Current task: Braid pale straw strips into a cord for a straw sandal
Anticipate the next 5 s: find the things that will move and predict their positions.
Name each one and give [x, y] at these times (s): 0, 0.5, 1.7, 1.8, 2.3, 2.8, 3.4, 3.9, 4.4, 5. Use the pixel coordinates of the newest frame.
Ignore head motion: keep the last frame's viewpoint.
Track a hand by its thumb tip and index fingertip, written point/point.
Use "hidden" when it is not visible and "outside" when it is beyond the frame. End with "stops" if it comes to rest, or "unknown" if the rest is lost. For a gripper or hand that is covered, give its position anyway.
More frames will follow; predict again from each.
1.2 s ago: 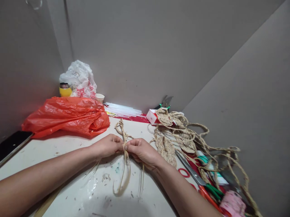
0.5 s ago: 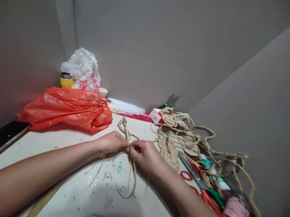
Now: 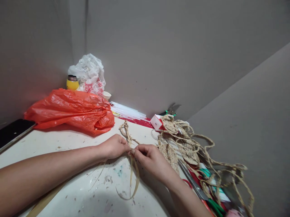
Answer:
flat pale straw strip: [47, 200] [47, 200] [47, 200] [47, 200] [47, 200] [47, 200] [47, 200] [47, 200] [47, 200] [54, 188]
left hand: [131, 151]/[126, 154] [134, 146]/[131, 149] [137, 200]/[130, 198] [141, 184]/[130, 191] [129, 149]/[130, 156] [129, 150]/[126, 155] [127, 152]/[126, 155] [130, 152]/[125, 153] [126, 145]/[122, 147] [93, 165]/[84, 161]
right hand: [132, 151]/[137, 162] [133, 148]/[140, 163] [128, 150]/[129, 155] [130, 150]/[133, 154] [130, 151]/[133, 156] [130, 152]/[133, 161] [121, 161]/[122, 173] [129, 143]/[130, 154] [128, 147]/[136, 156] [131, 146]/[138, 155]

